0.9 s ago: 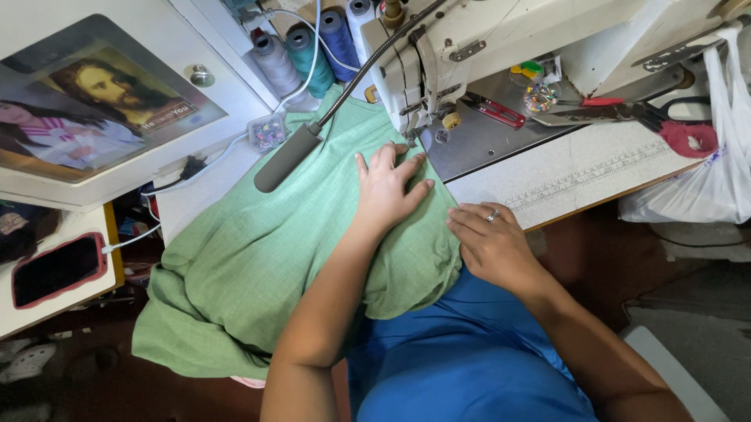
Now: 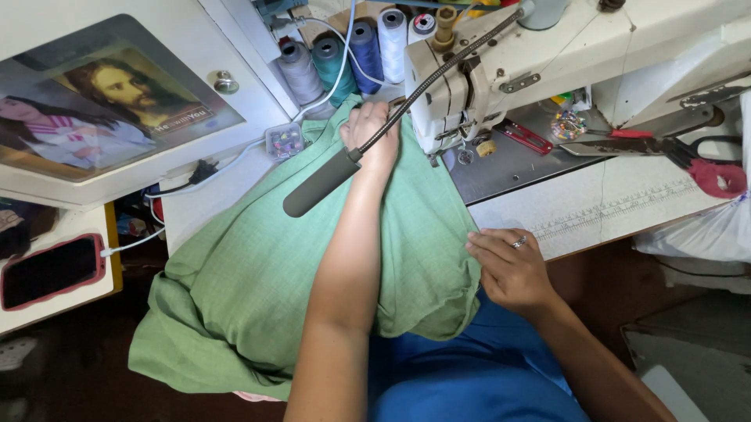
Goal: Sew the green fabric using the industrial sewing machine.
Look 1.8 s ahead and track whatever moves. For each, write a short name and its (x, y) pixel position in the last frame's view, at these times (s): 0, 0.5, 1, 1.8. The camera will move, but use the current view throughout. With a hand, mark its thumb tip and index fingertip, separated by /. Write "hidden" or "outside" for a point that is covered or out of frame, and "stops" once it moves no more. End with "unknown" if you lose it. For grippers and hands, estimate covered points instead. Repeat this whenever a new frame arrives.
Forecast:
green fabric: (299, 258) (298, 256) (295, 260) (283, 267)
left hand: (398, 112)/(388, 118) (380, 110)/(385, 120) (388, 122)/(385, 118) (442, 184)/(401, 134)
right hand: (482, 258)/(465, 251) (482, 256)/(466, 250) (486, 255)/(468, 247) (469, 247)/(453, 240)

